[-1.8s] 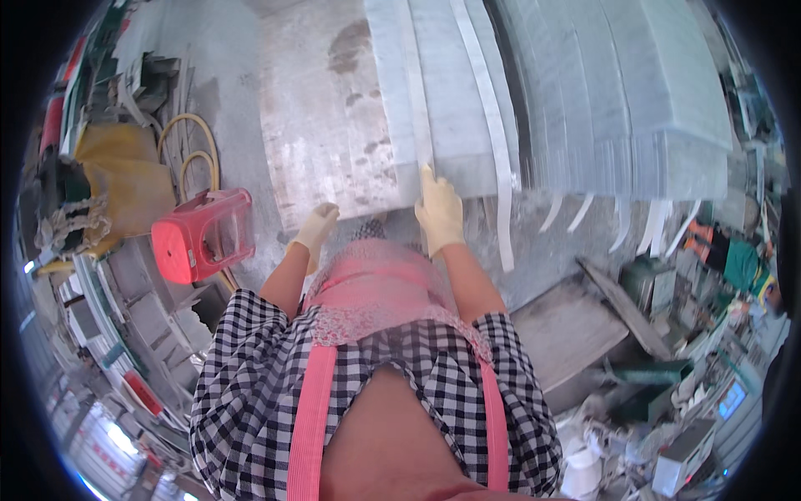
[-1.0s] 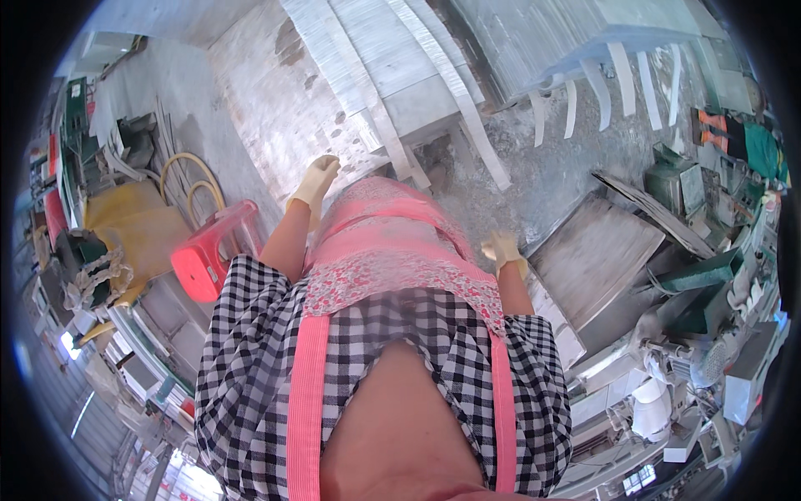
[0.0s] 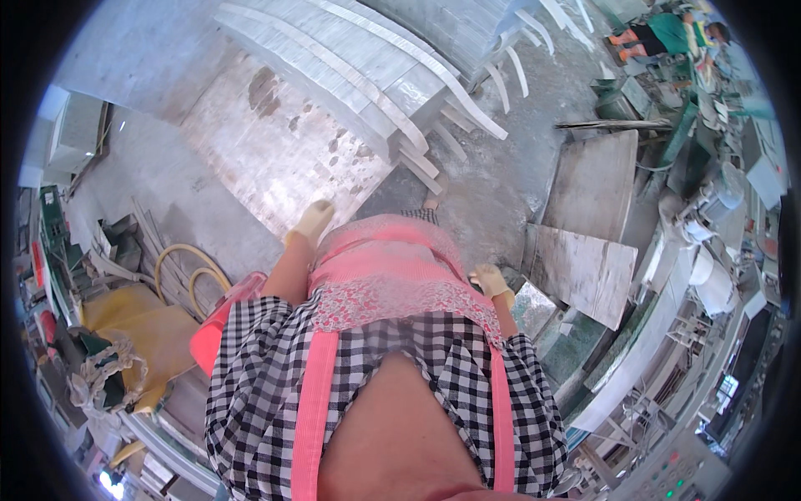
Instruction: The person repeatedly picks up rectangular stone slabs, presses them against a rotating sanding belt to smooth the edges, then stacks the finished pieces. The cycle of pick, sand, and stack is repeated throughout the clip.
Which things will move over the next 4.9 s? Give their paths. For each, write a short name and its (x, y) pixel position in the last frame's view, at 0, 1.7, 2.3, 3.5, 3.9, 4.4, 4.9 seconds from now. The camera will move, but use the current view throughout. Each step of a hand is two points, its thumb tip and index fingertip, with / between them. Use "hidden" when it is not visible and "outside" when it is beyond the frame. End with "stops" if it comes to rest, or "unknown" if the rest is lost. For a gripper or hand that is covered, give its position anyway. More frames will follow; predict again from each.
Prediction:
left hand: (333, 207)/(332, 206) (481, 263)/(473, 257) (496, 261)/(481, 254) (602, 376)/(612, 370) (600, 378)/(610, 372) (598, 381)/(607, 376) (596, 381)/(606, 378)
right hand: (476, 264)/(472, 268) (446, 397)/(438, 395) (483, 433)/(479, 428) (535, 447)/(534, 458) (550, 443)/(549, 452) (564, 431)/(562, 432) (571, 425)/(574, 435)

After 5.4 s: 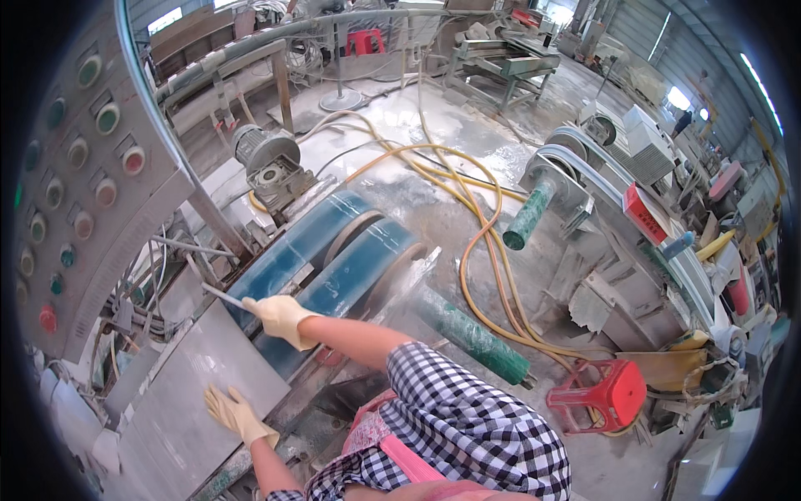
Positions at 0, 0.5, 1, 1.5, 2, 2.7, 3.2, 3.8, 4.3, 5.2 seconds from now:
stack of grey marble tiles: (238, 302) (240, 299) (239, 298) (228, 311) (222, 323) (225, 320) (223, 321) (225, 319) stops
grey marble tile: hidden hidden hidden hidden hidden hidden (199, 411) (208, 401) (218, 378) hidden
left hand: (228, 390)/(209, 386) (254, 336)/(219, 334) (252, 340)/(218, 332) (211, 352)/(215, 349) (234, 355)/(209, 353) (199, 370)/(200, 369) (215, 356)/(204, 351) (220, 389)/(189, 388) (195, 381)/(200, 383) (208, 407)/(178, 409)
right hand: (267, 319)/(246, 302) (269, 321)/(254, 305) (275, 321)/(252, 300) (258, 324)/(247, 317) (254, 333)/(245, 322) (252, 336)/(250, 325) (246, 331)/(250, 323) (249, 326)/(253, 321) (256, 328)/(252, 317) (256, 333)/(254, 310)

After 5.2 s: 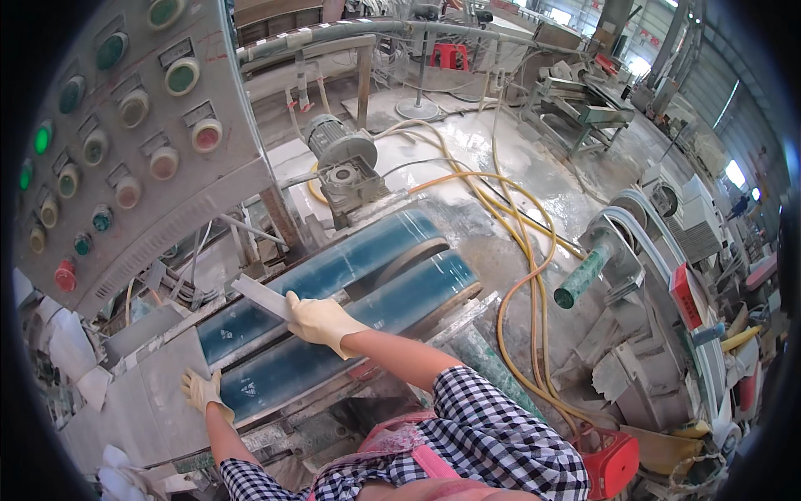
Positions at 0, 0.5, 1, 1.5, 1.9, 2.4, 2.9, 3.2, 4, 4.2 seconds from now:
stack of grey marble tiles: (270, 299) (271, 299) (274, 297) (273, 296) (279, 300) (282, 348) (301, 339) (304, 336) (314, 337) (319, 321)
grey marble tile: (194, 382) (199, 384) (246, 350) hidden hidden hidden hidden hidden hidden hidden
left hand: (218, 376)/(185, 368) (211, 375)/(185, 363) (219, 347)/(221, 347) (244, 307)/(236, 292) (258, 289)/(268, 275) (280, 376)/(258, 356) (242, 369)/(231, 349) (236, 360)/(242, 349) (278, 369)/(271, 350) (293, 363)/(273, 344)
right hand: (294, 324)/(298, 301) (295, 323)/(300, 299) (295, 321)/(303, 302) (309, 324)/(303, 304) (306, 317)/(302, 303) (325, 356)/(296, 334) (358, 332)/(363, 269) (349, 333)/(360, 285) (365, 337)/(355, 315) (365, 320)/(364, 290)

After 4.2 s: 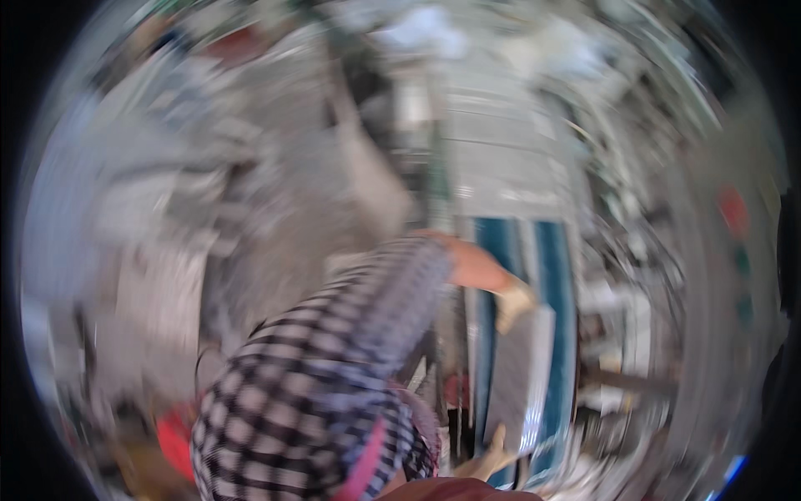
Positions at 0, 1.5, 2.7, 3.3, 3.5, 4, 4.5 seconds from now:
stack of grey marble tiles: (521, 378) (126, 241) (108, 209) (106, 201) (106, 201) (104, 198) (104, 194)
left hand: (494, 331)/(516, 313) (109, 271)/(114, 269) (103, 237)/(102, 239) (102, 230)/(99, 229) (93, 231)/(94, 237) (100, 221)/(96, 225) (101, 224)/(96, 223)
right hand: (503, 426)/(523, 428) (142, 209)/(154, 198) (110, 186)/(116, 180) (113, 171)/(115, 169) (109, 165)/(113, 166) (101, 169)/(105, 171) (99, 165)/(107, 165)

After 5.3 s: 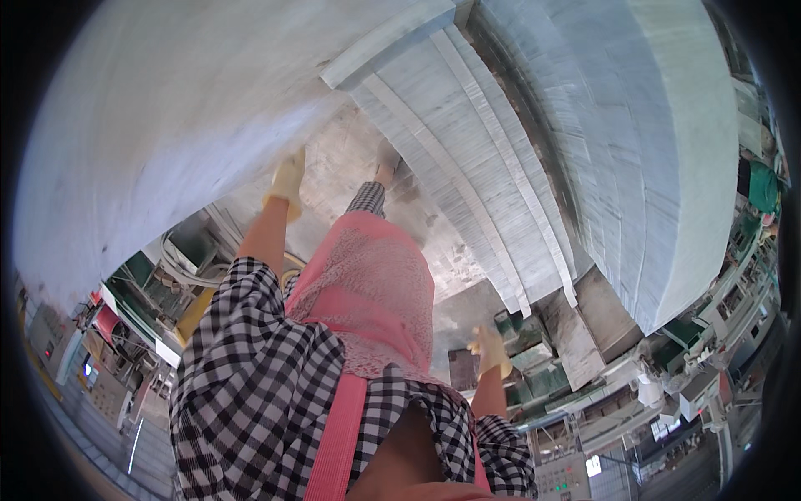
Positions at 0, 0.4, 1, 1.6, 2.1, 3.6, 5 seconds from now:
left hand: (316, 174)/(302, 157) (310, 223)/(301, 220) (382, 161)/(380, 156) (375, 136)/(375, 126) (398, 126)/(392, 112) (338, 215)/(339, 215) (318, 189)/(322, 184)
right hand: (480, 325)/(474, 334) (474, 339)/(468, 335) (470, 365)/(466, 358) (469, 385)/(468, 377) (475, 411)/(472, 404) (530, 345)/(535, 336) (510, 201)/(509, 206)

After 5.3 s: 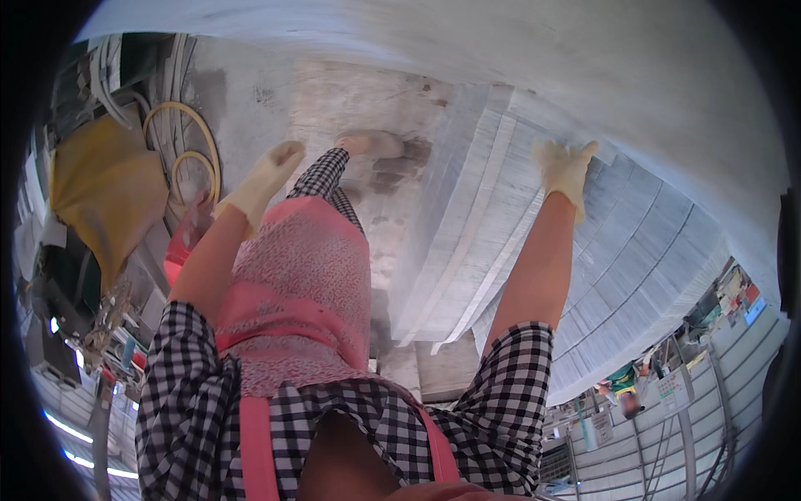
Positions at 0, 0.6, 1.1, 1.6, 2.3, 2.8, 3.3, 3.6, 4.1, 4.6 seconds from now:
stack of grey marble tiles: (561, 128) (568, 133) (565, 140) (566, 145) (561, 126) (560, 116) stops
left hand: (303, 154)/(303, 148) (358, 132)/(354, 124) (527, 112)/(505, 123) (514, 115)/(490, 115) (514, 115)/(492, 107) (348, 117)/(342, 93) (309, 125)/(304, 109) (403, 120)/(402, 105) (431, 130)/(431, 116) (461, 147)/(454, 137)
right hand: (593, 152)/(564, 151) (589, 136)/(564, 142) (583, 146)/(564, 144) (583, 152)/(571, 143) (585, 122)/(561, 133) (375, 308)/(366, 300) (419, 335)/(416, 321) (449, 355)/(445, 341) (403, 341)/(396, 332) (406, 335)/(397, 327)

